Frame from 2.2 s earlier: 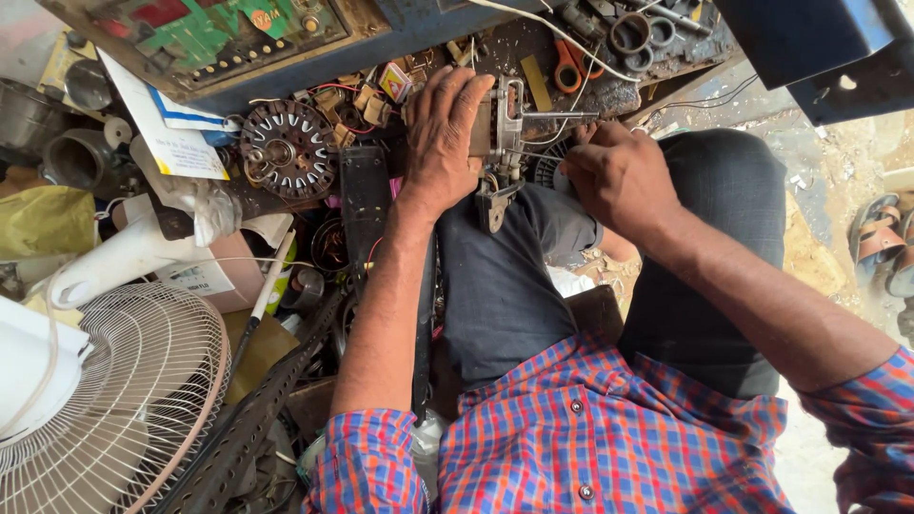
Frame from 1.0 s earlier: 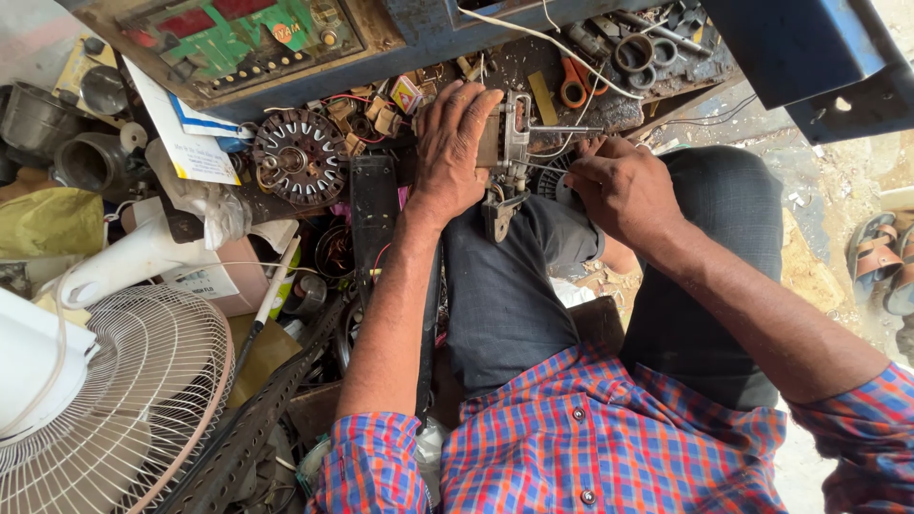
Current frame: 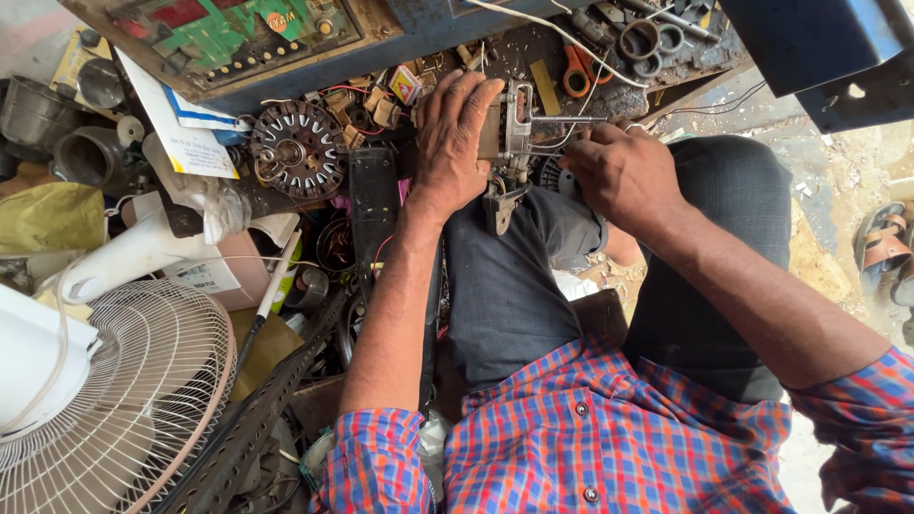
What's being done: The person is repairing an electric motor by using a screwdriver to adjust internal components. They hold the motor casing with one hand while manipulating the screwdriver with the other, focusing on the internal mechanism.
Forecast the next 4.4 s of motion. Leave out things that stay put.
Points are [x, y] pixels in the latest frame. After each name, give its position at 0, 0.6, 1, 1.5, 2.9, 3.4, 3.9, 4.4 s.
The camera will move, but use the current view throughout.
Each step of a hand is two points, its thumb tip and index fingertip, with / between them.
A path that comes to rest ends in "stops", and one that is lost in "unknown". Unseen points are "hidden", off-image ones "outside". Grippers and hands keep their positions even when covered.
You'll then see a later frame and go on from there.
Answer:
small blue-handled screwdriver: [563, 157] [564, 158] [568, 159] [565, 159] [577, 127] stops
left hand: [484, 154]/[495, 83] [481, 154]/[495, 84] [480, 154]/[494, 85] [481, 154]/[493, 84] [467, 157]/[491, 93] [461, 154]/[489, 90] [464, 158]/[488, 90] [469, 164]/[487, 91]
right hand: [567, 165]/[572, 155] [569, 165]/[578, 158] [578, 163]/[576, 151] [569, 165]/[581, 154] [581, 111]/[580, 136] [578, 116]/[581, 137] [580, 110]/[584, 137] [588, 108]/[601, 99]

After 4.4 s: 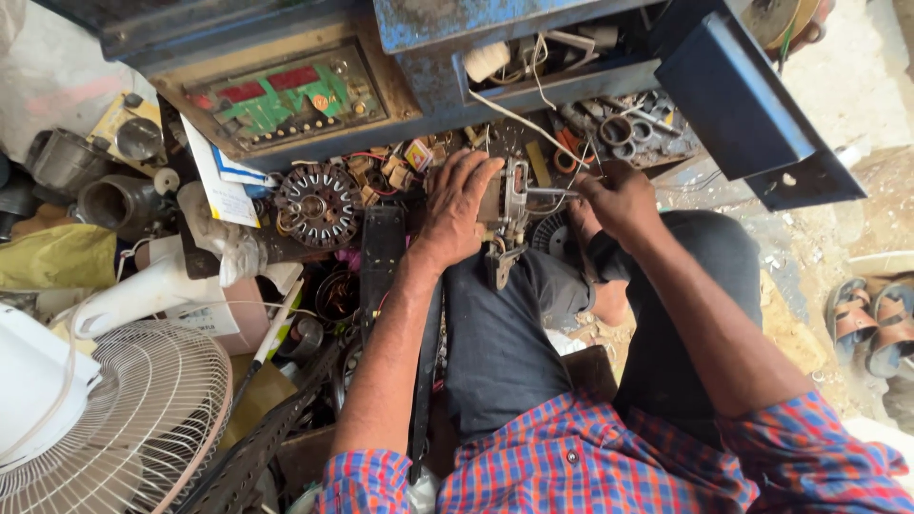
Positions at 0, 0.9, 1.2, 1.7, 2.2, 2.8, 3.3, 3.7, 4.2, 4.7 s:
green and yellow screwdriver: hidden outside outside outside outside outside outside outside [350, 22] [580, 213]
small blue-handled screwdriver: [571, 191] [583, 183] [584, 181] [587, 181] [586, 183] [582, 185] [583, 171] [581, 104] outside hidden
left hand: [479, 219]/[499, 158] [533, 206]/[528, 170] [532, 207]/[527, 172] [533, 207]/[517, 166] [534, 209]/[517, 168] [532, 208]/[518, 166] [529, 198]/[514, 162] [439, 102]/[426, 106] [357, 88]/[322, 78] [508, 223]/[495, 200]
right hand: [584, 177]/[595, 170] [600, 197]/[584, 178] [597, 195]/[585, 175] [594, 190]/[600, 174] [600, 192]/[598, 176] [590, 204]/[593, 188] [593, 180]/[598, 170] outside [552, 74]/[558, 20] [599, 252]/[591, 215]

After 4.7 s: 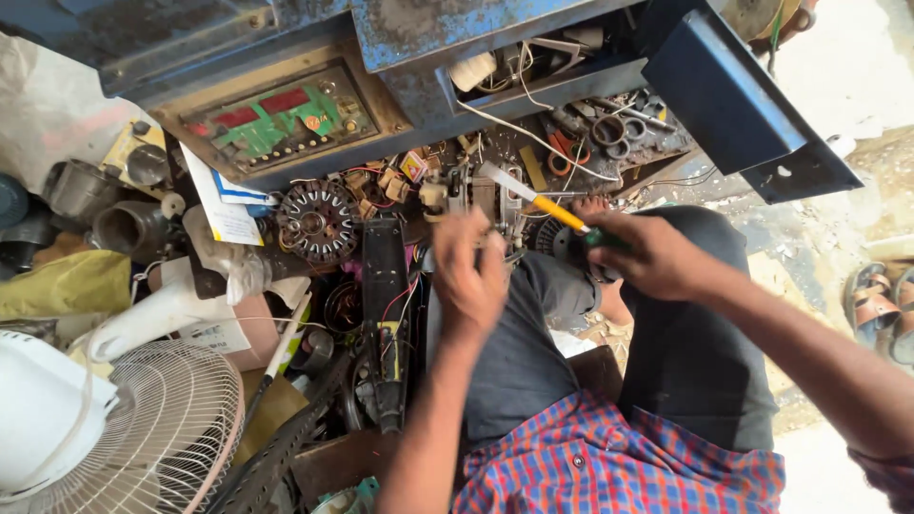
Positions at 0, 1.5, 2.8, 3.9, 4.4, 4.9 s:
green and yellow screwdriver: [568, 220] [602, 190] [601, 189] [599, 183] stops
left hand: [494, 235]/[480, 213] [513, 204]/[514, 178] [510, 207]/[513, 178] [507, 207]/[509, 178] [508, 206]/[500, 173] [507, 204]/[502, 169]
right hand: [591, 257]/[582, 220] [637, 208]/[623, 179] [638, 208]/[627, 180] [641, 207]/[632, 170] [636, 199]/[634, 164] [629, 200]/[630, 166]

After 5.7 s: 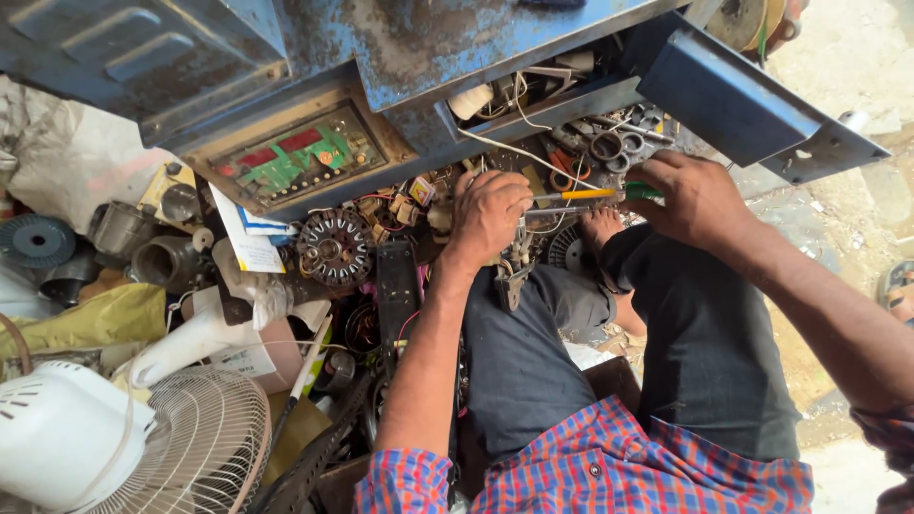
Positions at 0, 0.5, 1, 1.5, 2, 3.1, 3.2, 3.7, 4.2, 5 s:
green and yellow screwdriver: [598, 194] [599, 199] [597, 205] [597, 197] [594, 188] [618, 243] [616, 242] [610, 250] stops
left hand: [529, 199]/[531, 195] [528, 201]/[525, 196] [523, 200]/[522, 196] [523, 201]/[520, 197] [518, 202]/[516, 194] [515, 251]/[509, 177] [515, 252]/[507, 178] [520, 256]/[508, 185] stops
right hand: [626, 208]/[632, 179] [639, 197]/[643, 187] [618, 215]/[621, 193] [626, 210]/[625, 191] [632, 213]/[636, 182] [654, 258]/[653, 233] [653, 256]/[652, 235] [652, 260]/[648, 245] [645, 258]/[642, 247] [640, 256]/[637, 252]

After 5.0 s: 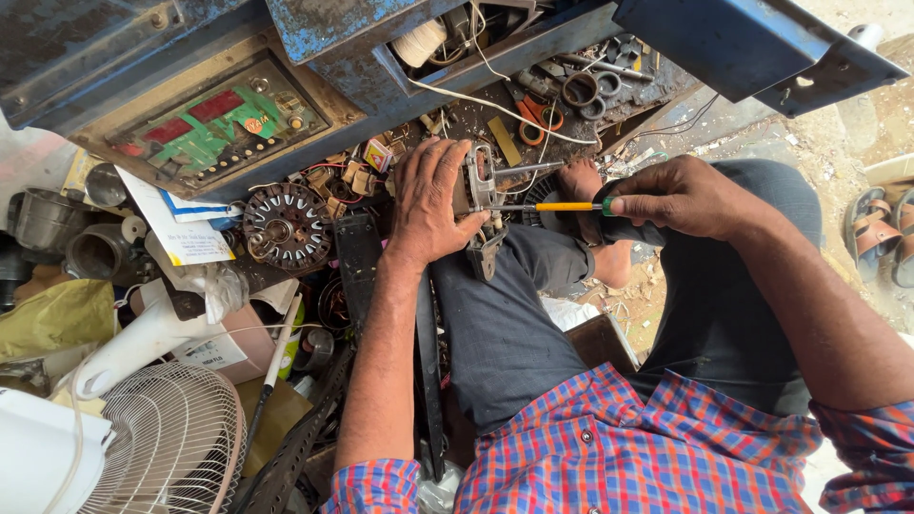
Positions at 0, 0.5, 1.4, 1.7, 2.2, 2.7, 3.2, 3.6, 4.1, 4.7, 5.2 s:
green and yellow screwdriver: [576, 207] [576, 206] [574, 189] [578, 194] [580, 189] [581, 189] [584, 184] [580, 180] [574, 192] [579, 204] [588, 163]
left hand: [486, 218]/[464, 143] [487, 227]/[465, 143] [485, 226]/[464, 142] [487, 220]/[457, 136] [548, 189]/[559, 185] [547, 185]/[551, 181] [543, 180]/[544, 177] [530, 187]/[533, 186] [532, 194]/[529, 182] [546, 202]/[548, 192] [541, 232]/[539, 218]
right hand: [615, 211]/[611, 205] [608, 222]/[608, 209] [608, 212]/[606, 184] [599, 205]/[584, 168] [613, 198]/[611, 176] [626, 202]/[629, 170] [618, 201]/[636, 163] [622, 197]/[617, 156] [604, 204]/[608, 165] [614, 215]/[619, 186] [621, 185]/[628, 160]

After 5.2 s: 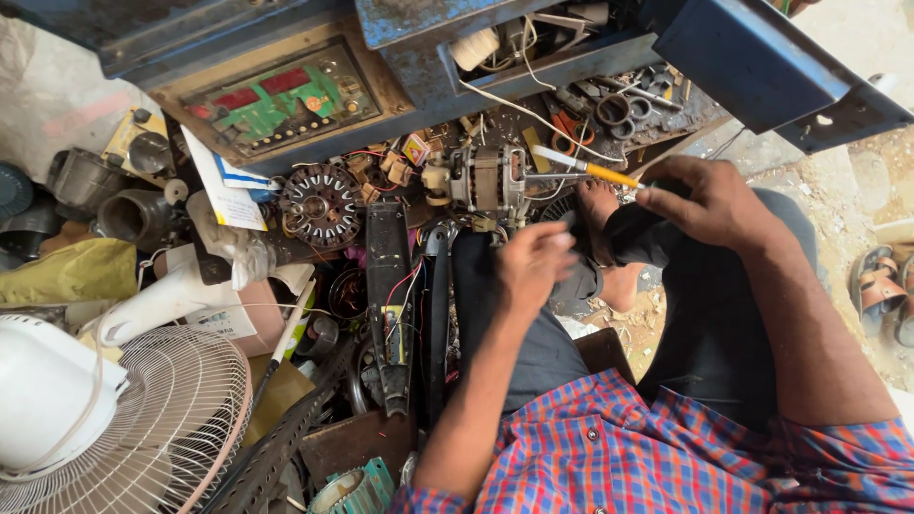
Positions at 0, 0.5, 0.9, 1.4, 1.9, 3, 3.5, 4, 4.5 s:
green and yellow screwdriver: [614, 177] [594, 166] [574, 163] [578, 155] [561, 160] [491, 167] stops
metal electric fan motor with shaft: [487, 180] [487, 180] [487, 180] [487, 180] [487, 180] [491, 155] stops
left hand: [561, 238]/[560, 226] [485, 232]/[480, 223] [517, 210]/[516, 205] [456, 257]/[453, 247] [463, 243]/[468, 215] [484, 230]/[483, 215] [491, 223]/[482, 213] [471, 242]/[473, 226] outside
right hand: [644, 200]/[651, 179] [617, 191]/[625, 169] [595, 191]/[608, 173] [599, 184]/[613, 170] [550, 209]/[573, 178] [502, 190]/[528, 134] stops

